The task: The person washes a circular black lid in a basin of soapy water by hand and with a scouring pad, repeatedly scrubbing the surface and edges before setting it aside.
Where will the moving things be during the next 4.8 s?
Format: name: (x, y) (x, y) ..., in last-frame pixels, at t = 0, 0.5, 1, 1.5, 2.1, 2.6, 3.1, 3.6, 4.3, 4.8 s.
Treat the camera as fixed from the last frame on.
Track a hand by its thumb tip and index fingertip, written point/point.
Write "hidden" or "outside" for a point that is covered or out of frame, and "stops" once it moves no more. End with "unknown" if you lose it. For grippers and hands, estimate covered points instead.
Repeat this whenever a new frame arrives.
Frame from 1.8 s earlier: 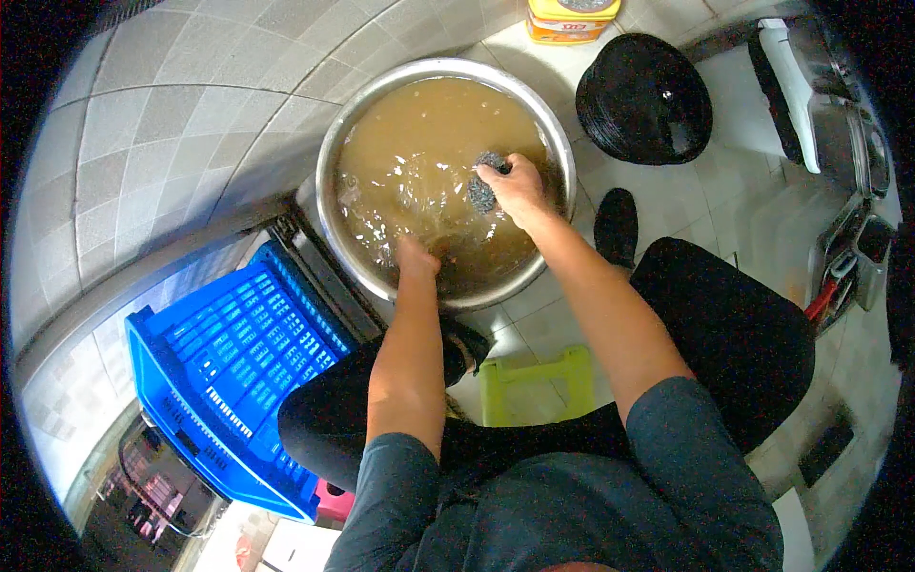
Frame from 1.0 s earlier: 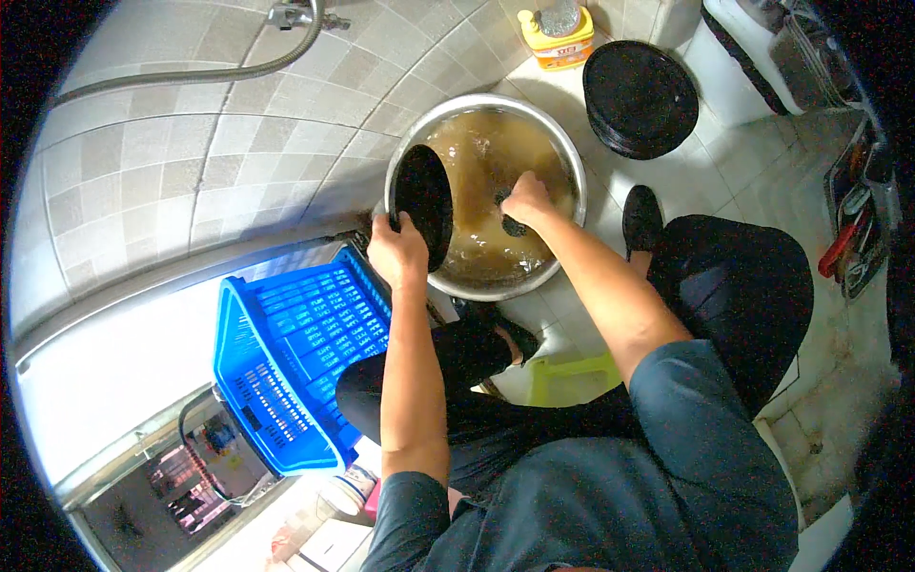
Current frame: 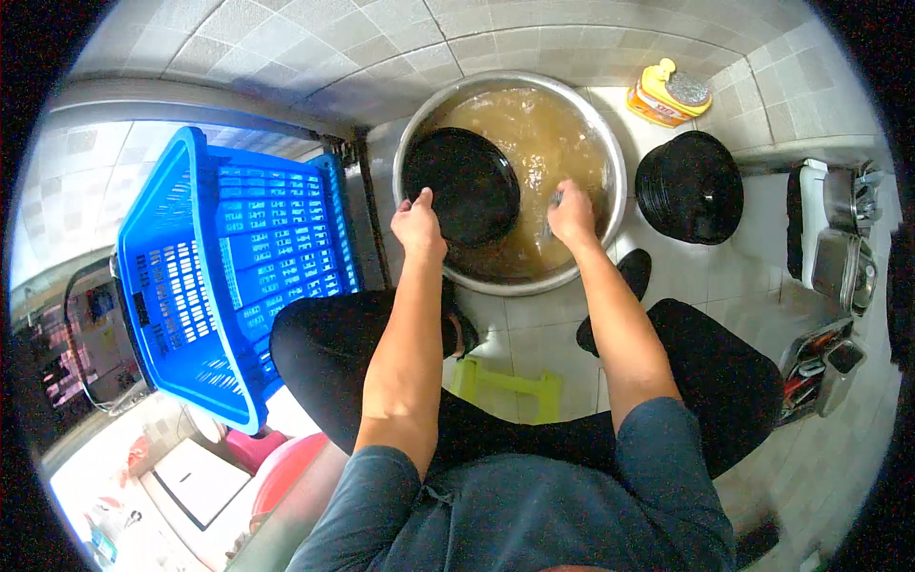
round black lid: (460, 186) (477, 187) (483, 186) (465, 181) (477, 197) (486, 219) (524, 184) (517, 166) (466, 212) (474, 213)
steel wool scouring pad: (556, 209) (448, 190) (459, 183) (515, 205) (543, 227) (544, 240) (567, 217) (548, 191) (477, 206) (506, 194)
left hand: (419, 187)/(416, 198) (441, 205)/(435, 189) (442, 214)/(443, 194) (436, 203)/(435, 188) (447, 205)/(446, 204) (453, 215)/(447, 217) (523, 233)/(504, 204) (514, 214)/(508, 195) (459, 214)/(452, 205) (470, 214)/(457, 200)
right hand: (551, 206)/(559, 182) (455, 208)/(445, 183) (466, 198)/(464, 183) (513, 217)/(513, 216) (532, 198)/(544, 201) (527, 218)/(533, 214) (551, 185)/(559, 184) (533, 150)/(545, 169) (475, 212)/(480, 194) (504, 191)/(498, 177)

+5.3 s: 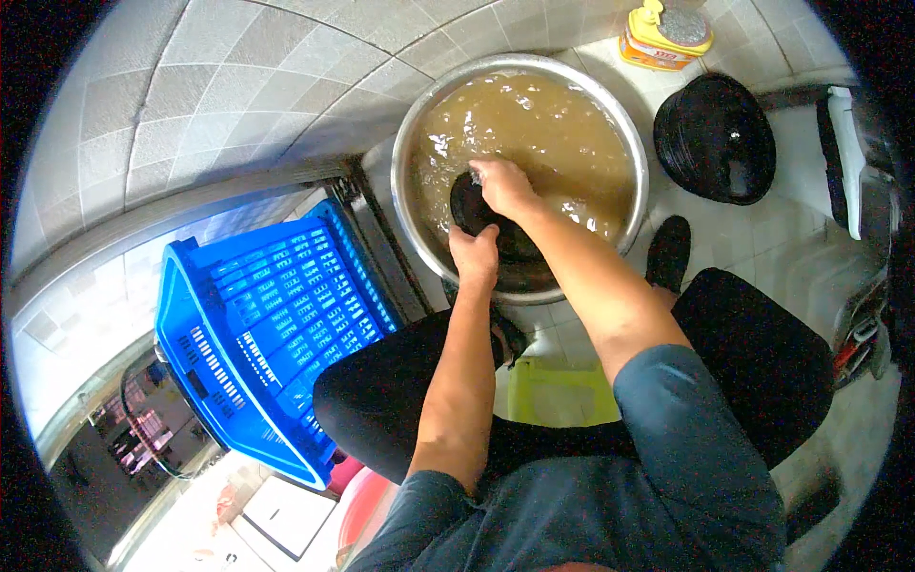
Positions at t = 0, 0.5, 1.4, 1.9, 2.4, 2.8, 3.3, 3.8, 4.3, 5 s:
round black lid: (493, 217) (498, 219) (512, 221) (532, 216) (507, 236) (508, 229) (492, 239) (484, 214) (507, 224) (498, 215)
steel wool scouring pad: (480, 176) (472, 178) (492, 229) (573, 196) (483, 215) (546, 204) (463, 205) (523, 179) (497, 154) (518, 163)
left hand: (491, 225)/(477, 221) (499, 225)/(482, 225) (464, 213)/(474, 207) (467, 220)/(471, 228) (458, 222)/(459, 225) (473, 217)/(467, 226) (481, 230)/(477, 222) (471, 227)/(457, 205) (491, 234)/(478, 206) (482, 229)/(468, 203)
right hand: (483, 176)/(468, 164) (477, 183)/(461, 172) (508, 240)/(494, 228) (541, 197)/(539, 196) (489, 230)/(474, 215) (542, 206)/(534, 196) (471, 207)/(459, 193) (525, 181)/(522, 168) (500, 156)/(494, 141) (512, 167)/(510, 147)

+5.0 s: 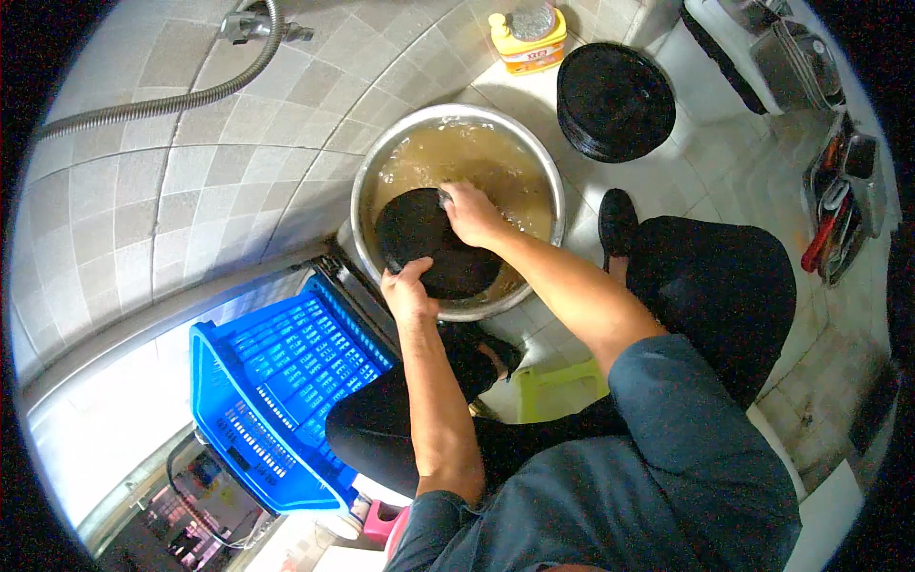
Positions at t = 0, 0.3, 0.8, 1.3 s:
round black lid: (437, 245) (379, 231) (411, 208) (526, 144)
steel wool scouring pad: (448, 197) (466, 234) hidden hidden
left hand: (427, 260)/(412, 243) (383, 258)/(372, 245) (408, 254)/(404, 229) (430, 235)/(435, 229)
right hand: (442, 203)/(438, 187) (466, 233)/(468, 227) (455, 176)/(447, 166) (546, 133)/(542, 110)

